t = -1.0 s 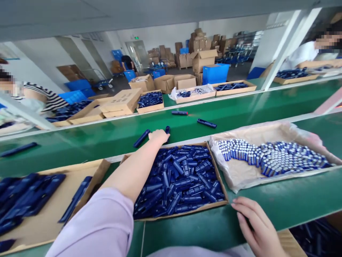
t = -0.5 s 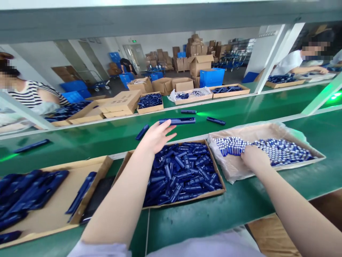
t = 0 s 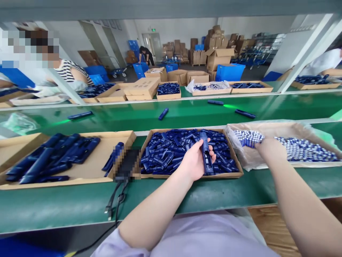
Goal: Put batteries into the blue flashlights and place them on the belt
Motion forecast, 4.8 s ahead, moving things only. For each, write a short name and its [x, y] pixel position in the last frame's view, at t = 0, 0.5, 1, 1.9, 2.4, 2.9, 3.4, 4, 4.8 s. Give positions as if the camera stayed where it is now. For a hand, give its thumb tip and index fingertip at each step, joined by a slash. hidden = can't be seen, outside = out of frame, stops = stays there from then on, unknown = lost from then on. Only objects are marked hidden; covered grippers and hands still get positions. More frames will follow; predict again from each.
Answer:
blue flashlight: [206, 153] [206, 160] [206, 161] [205, 160] [205, 155] [205, 154] [203, 156] [204, 157] [196, 151]
blue and white battery: hidden hidden hidden hidden [244, 149] [208, 160] hidden hidden hidden
blue and white battery: hidden hidden hidden hidden hidden [255, 154] [260, 154] [207, 158] [197, 158]
left hand: [204, 139]/[210, 140] [205, 149]/[211, 148] [205, 150]/[210, 149] [205, 147]/[214, 149] [202, 149]/[208, 147] [203, 149]/[207, 148] [201, 147]/[211, 150] [204, 147]/[209, 151] [194, 145]/[202, 143]

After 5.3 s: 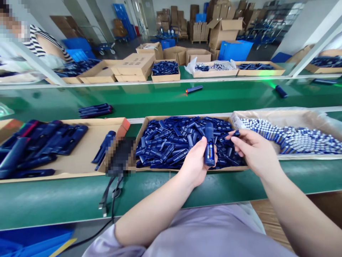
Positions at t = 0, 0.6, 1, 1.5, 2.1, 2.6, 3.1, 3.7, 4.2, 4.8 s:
blue flashlight: [209, 144] [213, 143] [215, 143] [217, 145] [214, 142] [190, 96] [166, 91] stops
blue flashlight: hidden hidden hidden hidden hidden hidden [192, 97] [205, 94] [249, 81] [245, 167]
blue and white battery: [256, 141] [256, 141] [256, 141] [256, 141] [256, 141] [256, 141] [256, 141] [256, 141] [256, 141] [254, 133]
blue battery cover: [235, 136] [225, 150] [213, 154] [215, 154] [212, 154] hidden hidden hidden hidden hidden
left hand: [207, 136]/[212, 144] [211, 138]/[216, 144] [212, 140]/[215, 144] [221, 144]/[223, 150] [218, 142]/[224, 143] [188, 102]/[192, 107] unknown
right hand: [229, 138]/[227, 134] [228, 149]/[224, 132] [219, 154]/[205, 146] [221, 154]/[219, 146] [234, 155]/[232, 137] [253, 184]/[250, 173] [251, 182]/[247, 173] [252, 179]/[246, 172] [258, 177]/[255, 167] [253, 138]/[256, 140]

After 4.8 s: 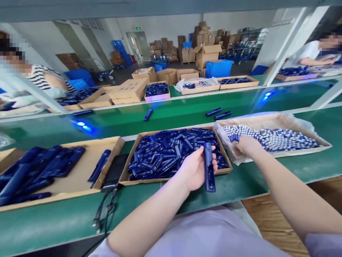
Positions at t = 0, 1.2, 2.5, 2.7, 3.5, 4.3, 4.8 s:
blue flashlight: [209, 167] [183, 164] [190, 160] [191, 161] [187, 162] [184, 162] [181, 158]
blue and white battery: hidden hidden hidden hidden [248, 139] [195, 171] [190, 166]
left hand: [203, 146]/[214, 148] [185, 147]/[194, 146] [195, 151]/[196, 150] [196, 152]/[196, 152] [194, 151]/[201, 159] [192, 149]/[195, 150] [186, 146]/[190, 151]
right hand: [235, 143]/[238, 144] [191, 202]/[189, 177] [202, 169]/[202, 172] [199, 171]/[201, 174] [243, 140]/[246, 142] [198, 182]/[195, 169] [212, 147]/[209, 145]

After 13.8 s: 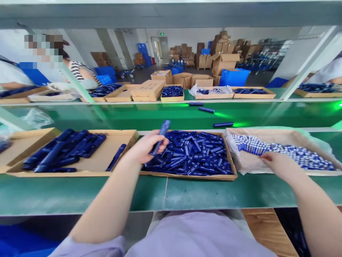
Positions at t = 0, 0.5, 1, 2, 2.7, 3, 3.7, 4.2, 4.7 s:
blue flashlight: [160, 138] [216, 162] [214, 159] [214, 158] [213, 156] [214, 157] [214, 159] [216, 159] [217, 162]
blue and white battery: hidden hidden hidden hidden [224, 166] [216, 161] hidden hidden hidden
blue and white battery: hidden hidden hidden hidden hidden hidden [251, 150] [224, 163] [219, 167]
left hand: [165, 139]/[165, 141] [218, 154]/[225, 156] [211, 151]/[220, 150] [212, 151]/[215, 149] [213, 151]/[213, 151] [214, 152]/[215, 152] [212, 150]/[218, 151] [216, 153]/[217, 152] [217, 155]/[217, 156]

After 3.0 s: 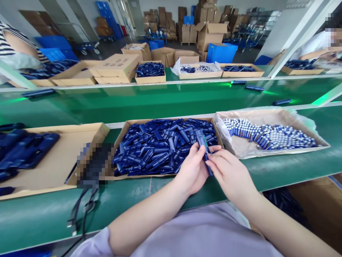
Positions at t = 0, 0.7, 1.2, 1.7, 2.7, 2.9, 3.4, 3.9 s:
blue flashlight: [205, 151] [206, 154] [207, 154] [208, 157] [208, 160] [216, 173] [205, 156] [206, 150]
blue and white battery: hidden [244, 136] [218, 158] [212, 162] [209, 170] hidden hidden hidden
blue battery cover: hidden hidden hidden hidden hidden hidden [207, 126] [213, 155]
left hand: [205, 145]/[206, 144] [202, 143]/[209, 143] [207, 146]/[208, 145] [209, 149]/[208, 149] [207, 146]/[212, 151] [211, 159]/[237, 164] [198, 144]/[218, 148] [205, 146]/[210, 148]
right hand: [213, 162]/[209, 160] [240, 142]/[242, 138] [216, 159]/[216, 153] [216, 172]/[211, 160] [222, 165]/[216, 154] [217, 130]/[220, 131] [205, 122]/[206, 122] [214, 156]/[211, 143]

